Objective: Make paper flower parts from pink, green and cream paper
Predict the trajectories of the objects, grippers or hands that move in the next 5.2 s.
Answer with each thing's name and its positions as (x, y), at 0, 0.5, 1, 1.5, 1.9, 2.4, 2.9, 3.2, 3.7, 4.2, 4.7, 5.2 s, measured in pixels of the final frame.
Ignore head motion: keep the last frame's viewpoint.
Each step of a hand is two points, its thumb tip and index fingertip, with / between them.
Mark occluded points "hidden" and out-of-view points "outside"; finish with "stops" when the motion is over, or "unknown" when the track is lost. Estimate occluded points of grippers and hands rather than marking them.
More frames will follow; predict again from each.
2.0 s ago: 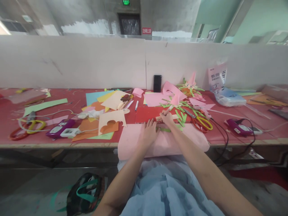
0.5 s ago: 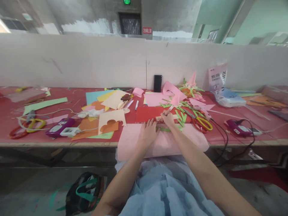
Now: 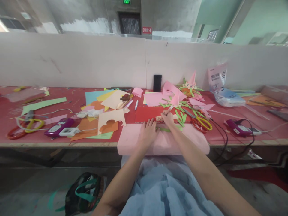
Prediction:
white marker pen: (169, 110) (169, 110) (169, 110) (170, 110) (170, 110) (170, 110) (170, 110) (170, 110) (171, 110) (172, 112) (169, 115) (165, 116)
right hand: (162, 114)/(164, 116) (162, 114)/(165, 116) (163, 113)/(165, 115) (164, 113)/(166, 115) (162, 113)/(165, 116) (163, 113)/(165, 116) (163, 113)/(165, 116) (163, 113)/(165, 116) (164, 112)/(166, 116) (168, 109)/(168, 113) (165, 109)/(163, 110) (162, 110)/(159, 111)

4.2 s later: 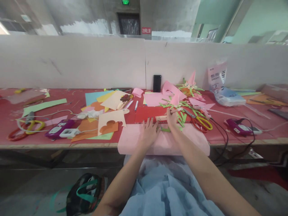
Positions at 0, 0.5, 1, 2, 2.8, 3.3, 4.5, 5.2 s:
white marker pen: (172, 112) (169, 114) (166, 116) (168, 112) stops
right hand: (168, 108)/(168, 113) (165, 109)/(163, 110) (162, 110)/(159, 111) (161, 110)/(164, 115) (162, 112)/(165, 115) (162, 112)/(164, 115) (163, 112)/(165, 115) (165, 111)/(166, 115)

